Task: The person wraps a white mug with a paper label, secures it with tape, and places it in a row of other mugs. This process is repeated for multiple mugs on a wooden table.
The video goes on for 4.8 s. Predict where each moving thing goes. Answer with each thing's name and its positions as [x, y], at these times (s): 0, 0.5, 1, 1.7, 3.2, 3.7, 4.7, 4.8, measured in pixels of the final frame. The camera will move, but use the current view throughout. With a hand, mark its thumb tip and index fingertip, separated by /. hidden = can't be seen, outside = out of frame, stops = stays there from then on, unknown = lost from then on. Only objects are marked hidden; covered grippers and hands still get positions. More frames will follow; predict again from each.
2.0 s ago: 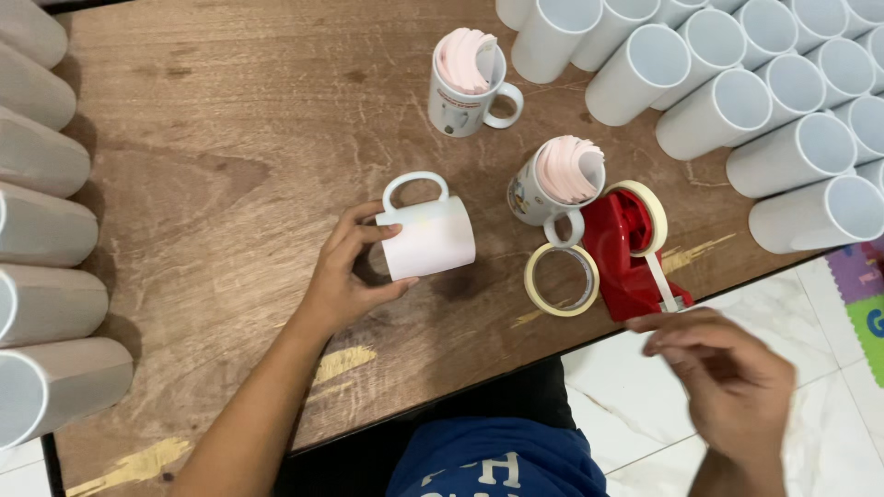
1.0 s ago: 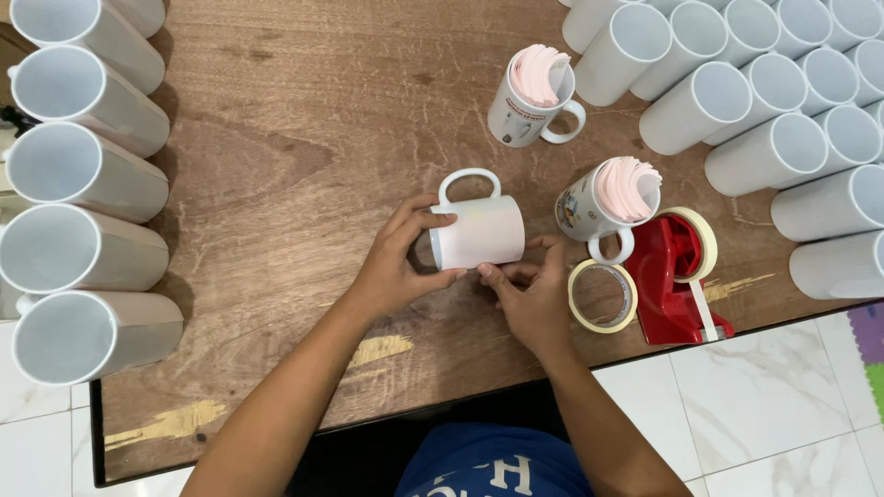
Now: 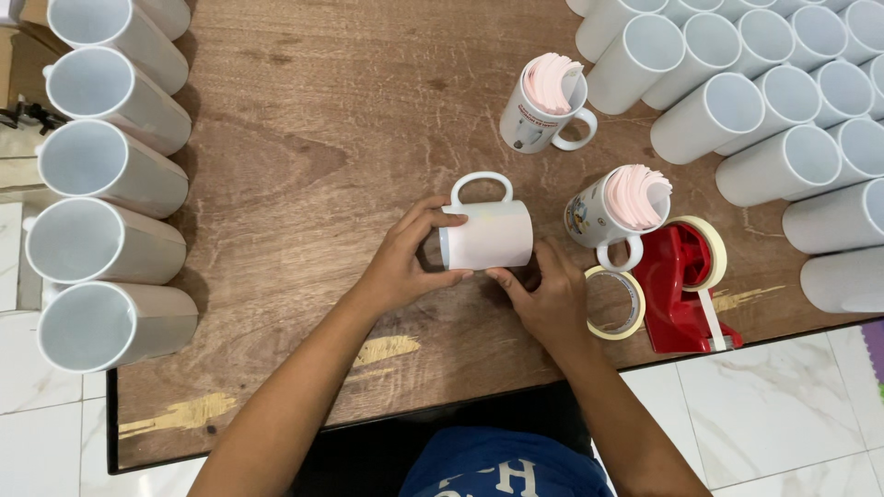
white ceramic mug: [485, 235] [488, 235] [486, 235] [499, 265] [454, 252] stops
pale pink paper label: hidden hidden hidden hidden [569, 82] [594, 50] [454, 245] [454, 247]
left hand: [469, 276]/[462, 224] [471, 275]/[465, 219] [467, 276]/[449, 203] [480, 318]/[484, 293] [424, 233]/[406, 210] [426, 234]/[413, 215] [441, 262]/[421, 201] [444, 268]/[431, 209]
right hand: [488, 266]/[525, 250] [489, 264]/[526, 240] [495, 264]/[526, 245] [532, 280]/[546, 265] [570, 105]/[588, 61] [623, 50]/outside [473, 274]/[465, 230] [471, 274]/[467, 233]

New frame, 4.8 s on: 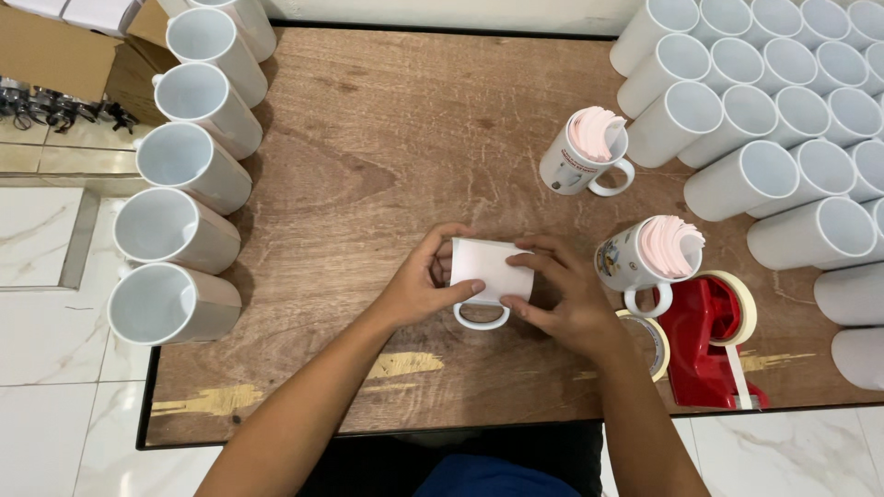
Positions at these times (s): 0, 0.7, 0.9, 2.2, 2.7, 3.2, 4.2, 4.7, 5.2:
left hand: [480, 290]/[473, 233] [479, 300]/[477, 248] [478, 303]/[477, 246] [477, 300]/[474, 248] [479, 302]/[477, 250] [480, 305]/[479, 249] [482, 305]/[481, 251] [484, 304]/[479, 249] [477, 301]/[474, 250]
right hand: [506, 298]/[507, 258] [507, 300]/[510, 261] [507, 300]/[510, 261] [553, 316]/[564, 277] [773, 392]/[773, 379] [745, 387]/[739, 388] [771, 429]/[786, 417] [539, 262]/[539, 256] [489, 248]/[493, 238]

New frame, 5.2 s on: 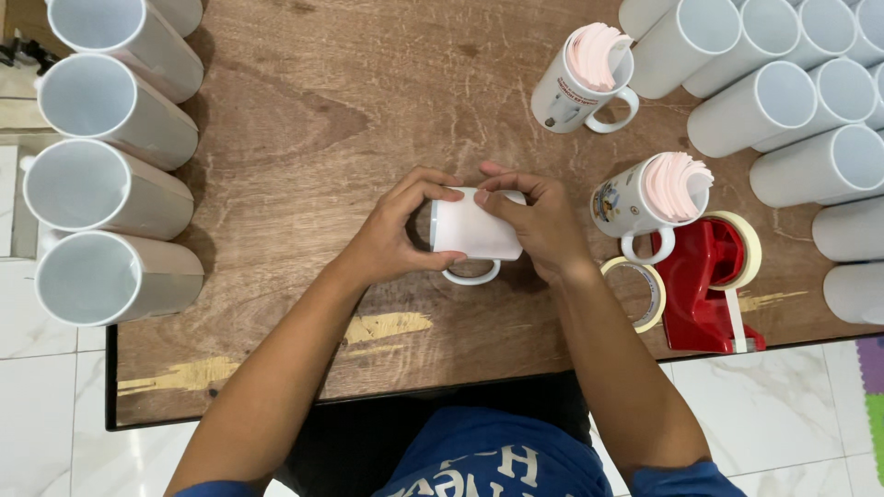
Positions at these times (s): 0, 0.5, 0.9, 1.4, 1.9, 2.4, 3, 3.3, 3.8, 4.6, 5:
right hand: [475, 197]/[480, 185] [475, 188]/[498, 168] [607, 262]/[619, 243] [759, 333]/[761, 316] [742, 330]/[730, 331] [757, 342]/[743, 346] [748, 366]/[777, 363] [735, 357]/[765, 361] [714, 389]/[714, 376] [498, 299]/[494, 293] [476, 262]/[520, 252]

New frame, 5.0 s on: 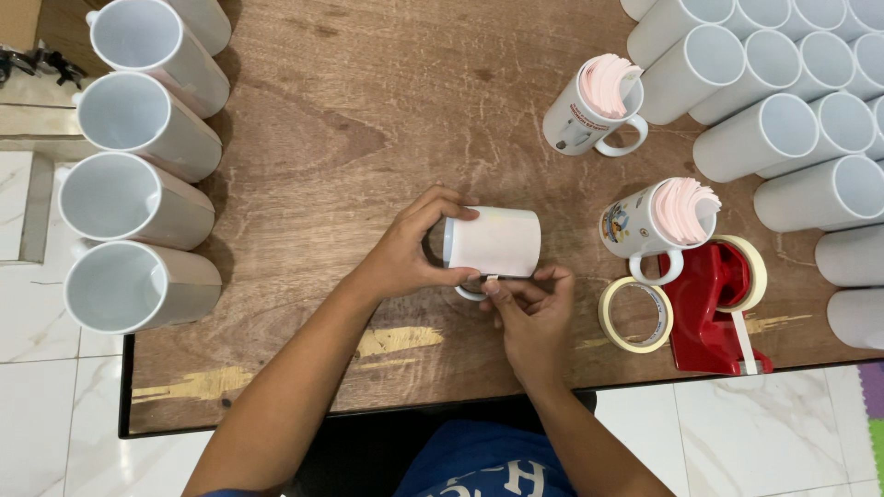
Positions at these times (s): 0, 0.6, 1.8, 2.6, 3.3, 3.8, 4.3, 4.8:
white ceramic mug: [492, 242] [492, 241] [493, 242] [492, 241] [494, 240] [491, 240] [451, 299] [340, 359]
pale pink paper label: [495, 242] [495, 241] [496, 242] [495, 241] [498, 241] [495, 242] [469, 335] hidden
left hand: [480, 276]/[473, 219] [480, 276]/[471, 222] [480, 277]/[473, 222] [479, 275]/[472, 219] [479, 276]/[472, 189] [472, 274]/[447, 188] [433, 337]/[458, 290] [334, 418]/[356, 395]
right hand: [492, 280]/[535, 271] [488, 277]/[537, 262] [495, 277]/[546, 268] [493, 275]/[548, 233] [502, 282]/[541, 234] [499, 281]/[543, 227] [515, 302]/[527, 260] [373, 396]/[370, 387]

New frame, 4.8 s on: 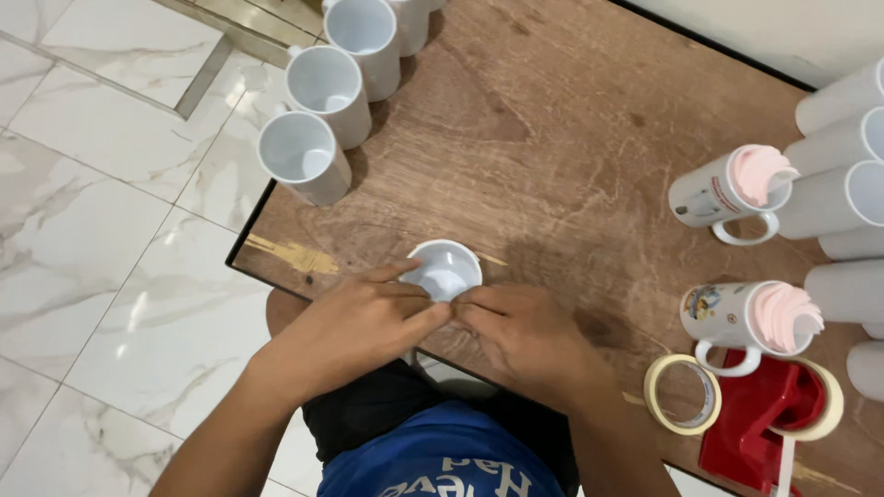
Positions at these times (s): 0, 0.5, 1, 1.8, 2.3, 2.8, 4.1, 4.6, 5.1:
white ceramic mug: [443, 280] [309, 261] [281, 225] [264, 218] stops
white ceramic mug: outside outside outside outside outside outside outside outside [591, 339]
left hand: [417, 323]/[445, 313] [275, 291]/[253, 274] [254, 263]/[229, 233] [245, 258]/[214, 229] [250, 279]/[179, 264] [620, 363]/[621, 339] outside outside [614, 272]/[601, 305]
right hand: [454, 323]/[452, 316] [298, 293]/[275, 285] [263, 256]/[240, 246] [250, 251]/[228, 242] [261, 281]/[233, 255] [611, 361]/[604, 338] outside outside [700, 356]/[684, 316]

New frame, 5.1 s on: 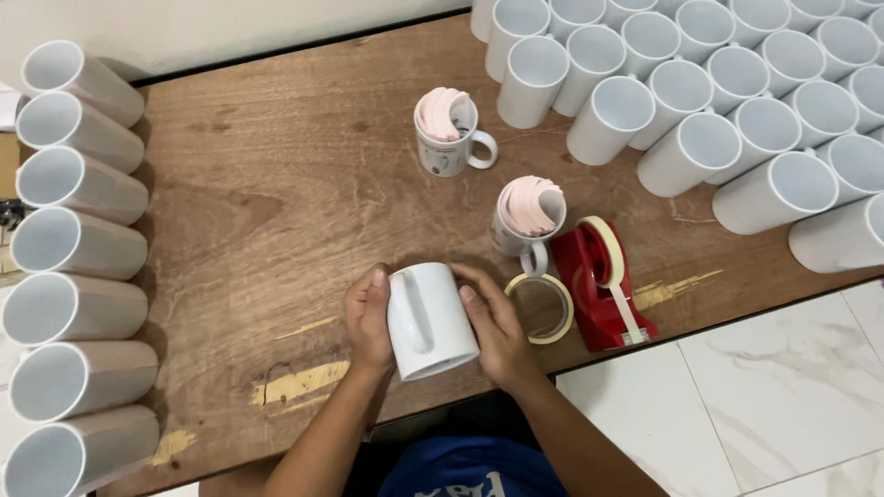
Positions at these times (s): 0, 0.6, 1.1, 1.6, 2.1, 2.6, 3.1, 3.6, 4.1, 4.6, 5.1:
white ceramic mug: [431, 322] [392, 290] [383, 278] [397, 291] [389, 296] [410, 293] [405, 297] [401, 294] [394, 292] [384, 302] [375, 302]
pale pink paper label: hidden hidden hidden hidden hidden hidden [542, 207] [545, 191] [542, 203] [402, 301] [411, 293]
left hand: [377, 272]/[392, 302] [370, 271]/[377, 302] [369, 271]/[376, 302] [376, 282]/[386, 306] [406, 312]/[402, 298] [419, 312]/[408, 279] [420, 314]/[409, 280] [420, 315]/[407, 281] [418, 313]/[407, 279] [411, 311]/[404, 275] [410, 314]/[403, 288]
right hand: [470, 289]/[449, 263] [390, 356]/[420, 275] [390, 348]/[420, 275] [407, 349]/[441, 277] [426, 310]/[443, 251] [507, 288]/[502, 271] [542, 219]/[544, 199] [562, 187]/[568, 158] [568, 187]/[623, 149] [376, 285]/[378, 273] [423, 320]/[412, 282]

